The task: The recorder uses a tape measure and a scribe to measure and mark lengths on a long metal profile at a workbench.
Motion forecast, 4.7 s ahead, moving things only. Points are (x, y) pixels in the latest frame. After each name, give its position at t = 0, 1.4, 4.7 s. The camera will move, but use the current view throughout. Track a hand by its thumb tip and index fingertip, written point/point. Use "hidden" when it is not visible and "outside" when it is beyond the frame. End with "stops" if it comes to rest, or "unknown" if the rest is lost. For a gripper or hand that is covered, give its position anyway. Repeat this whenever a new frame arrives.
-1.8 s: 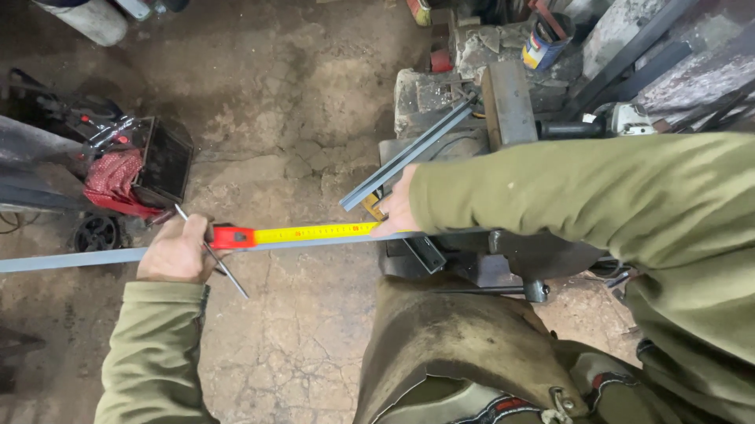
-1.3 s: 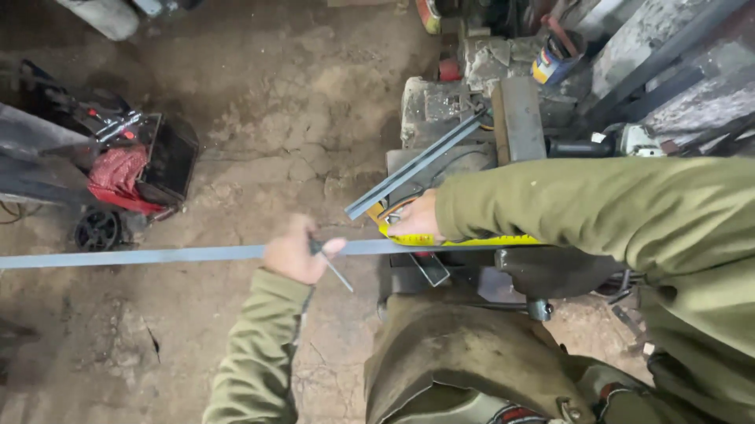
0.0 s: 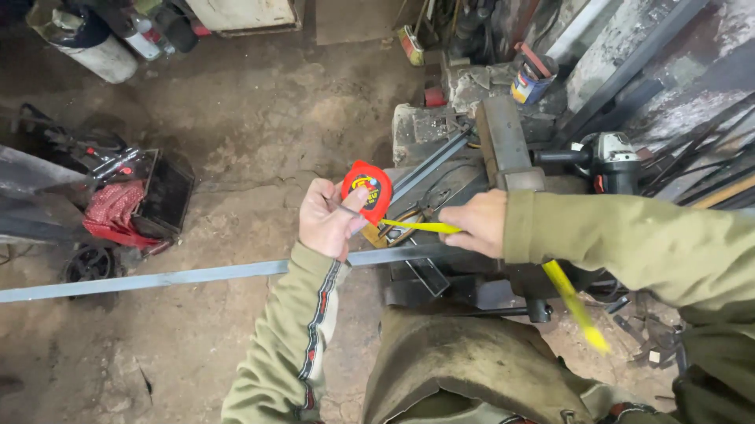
red tape measure with yellow blade: (367, 192) (465, 214) (449, 223)
thin steel scribe: (347, 212) (364, 261) (286, 280)
long grey metal profile: (372, 257) (372, 257) (406, 260)
left hand: (360, 191)/(338, 190) (384, 238)/(372, 241) (302, 269)/(281, 284)
right hand: (450, 246)/(454, 233) (473, 225)/(458, 202) (488, 306)/(476, 308)

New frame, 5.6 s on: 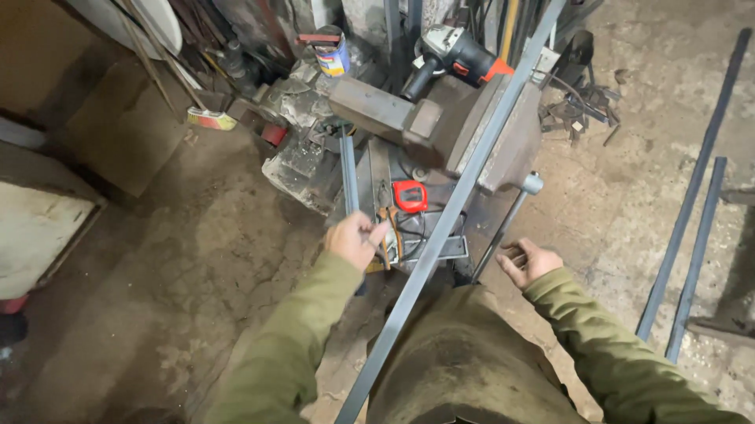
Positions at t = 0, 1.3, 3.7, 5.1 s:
red tape measure with yellow blade: (409, 196) (360, 239) (434, 252) (451, 251)
thin steel scribe: (377, 245) (402, 249) (437, 234) (463, 238)
left hand: (389, 228)/(369, 230) (377, 223)/(360, 225) (462, 239)/(445, 226) (470, 233)/(462, 220)
right hand: (499, 260)/(508, 250) (456, 236)/(430, 224) unknown

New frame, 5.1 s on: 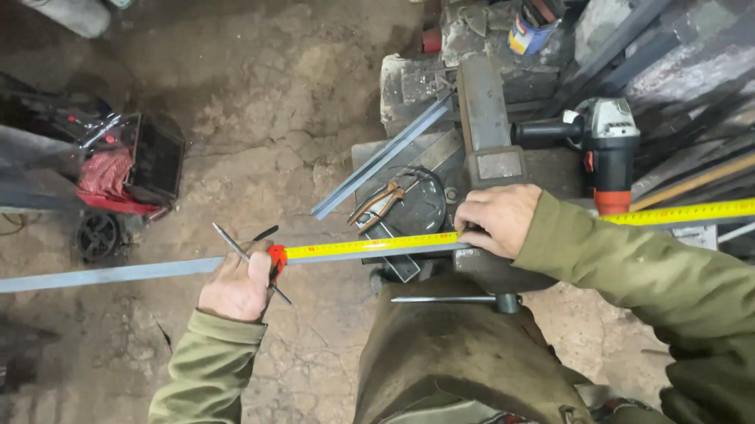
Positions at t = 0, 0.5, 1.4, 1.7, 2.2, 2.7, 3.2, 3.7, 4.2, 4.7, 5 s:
red tape measure with yellow blade: (270, 259) (267, 265) (248, 272) (255, 268) (254, 268) (221, 264) (161, 281) (175, 280) (216, 277) (209, 276) (199, 282)
thin steel scribe: (251, 263) (254, 261) (237, 264) (237, 265) (236, 265) (201, 259) (144, 269) (163, 264) (211, 260) (208, 265) (206, 281)
left hand: (269, 265)/(268, 251) (266, 277)/(270, 248) (256, 285)/(255, 250) (255, 283)/(253, 250) (257, 281)/(253, 251) (226, 281)/(217, 252) (173, 289)/(158, 266) (184, 288)/(176, 262) (237, 290)/(217, 259) (262, 297)/(221, 261) (248, 281)/(212, 264)
right hand: (464, 241)/(468, 230) (462, 240)/(466, 227) (457, 245)/(456, 228) (453, 277)/(447, 251) (454, 278)/(448, 250) (431, 259)/(414, 244) (389, 258)/(341, 264) (379, 250)/(328, 269) (371, 253)/(317, 271) (370, 248)/(312, 269) (378, 248)/(318, 268)

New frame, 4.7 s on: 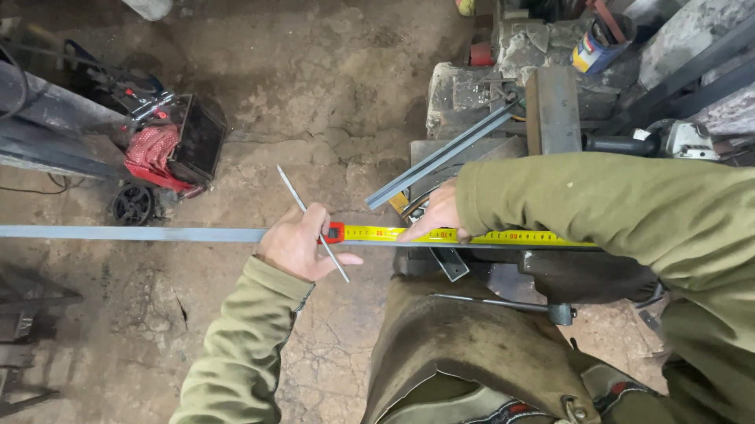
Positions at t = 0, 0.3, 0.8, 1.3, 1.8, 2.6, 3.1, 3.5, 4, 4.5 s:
thin steel scribe: (313, 224) (320, 238) (341, 271) (358, 299) (398, 306) (402, 307) (404, 308) (407, 302) (403, 309) (421, 291)
left hand: (360, 265)/(323, 222) (357, 245)/(330, 221) (363, 279)/(366, 258) (406, 299)/(418, 303) (435, 268)/(429, 262) (437, 267)/(433, 263) (438, 266)/(434, 258) (437, 269)/(433, 262) (439, 268)/(434, 260) (442, 275)/(438, 269)
right hand: (463, 235)/(400, 248) (469, 236)/(407, 247) (468, 238)/(409, 245) (453, 250)/(407, 254) (465, 246)/(405, 252) stops

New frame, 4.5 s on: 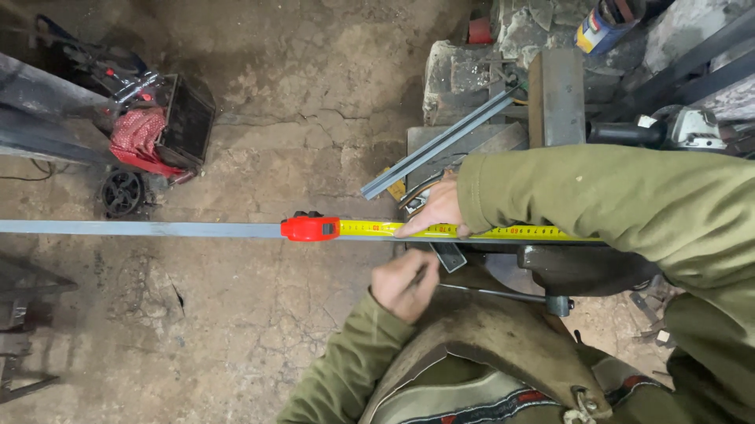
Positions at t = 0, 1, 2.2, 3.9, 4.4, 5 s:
red tape measure with yellow blade: (310, 228) (333, 215) (349, 220) (276, 219) stops
thin steel scribe: (414, 280) (324, 239) (334, 234) (260, 231) stops
left hand: (436, 264)/(431, 258) (352, 224)/(316, 220) (359, 232)/(336, 214) (282, 229)/(263, 210) stops
right hand: (463, 230)/(398, 240) (478, 217)/(419, 229) (472, 211)/(433, 189) unknown

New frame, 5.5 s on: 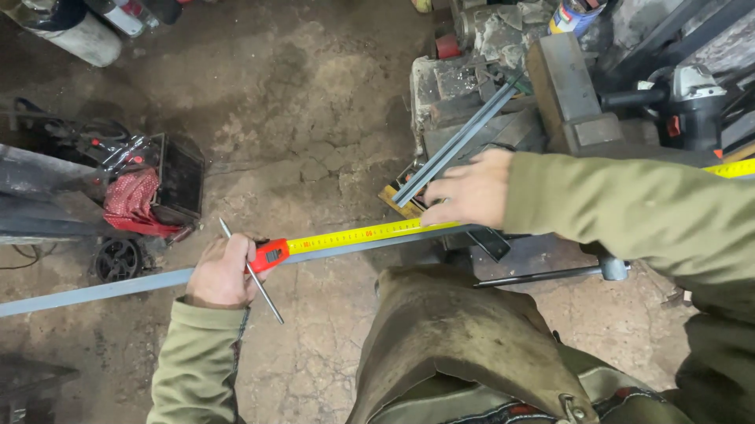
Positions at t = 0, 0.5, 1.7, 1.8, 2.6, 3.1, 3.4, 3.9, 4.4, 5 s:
red tape measure with yellow blade: (267, 254) (264, 261) (287, 263) (290, 262) (311, 255) stops
thin steel scribe: (251, 271) (249, 276) (275, 280) (280, 279) (292, 382) (370, 312) (383, 317) (390, 314) (392, 316) (385, 314)
left hand: (263, 266)/(248, 253) (267, 273)/(249, 254) (301, 282)/(270, 260) (305, 282)/(273, 260) (312, 300)/(326, 261) (412, 277)/(408, 262) (412, 269)/(406, 262) stops
right hand: (463, 214)/(424, 223) (449, 234)/(403, 246) (449, 235)/(398, 255) (449, 234)/(398, 253) (453, 237)/(401, 252) stops

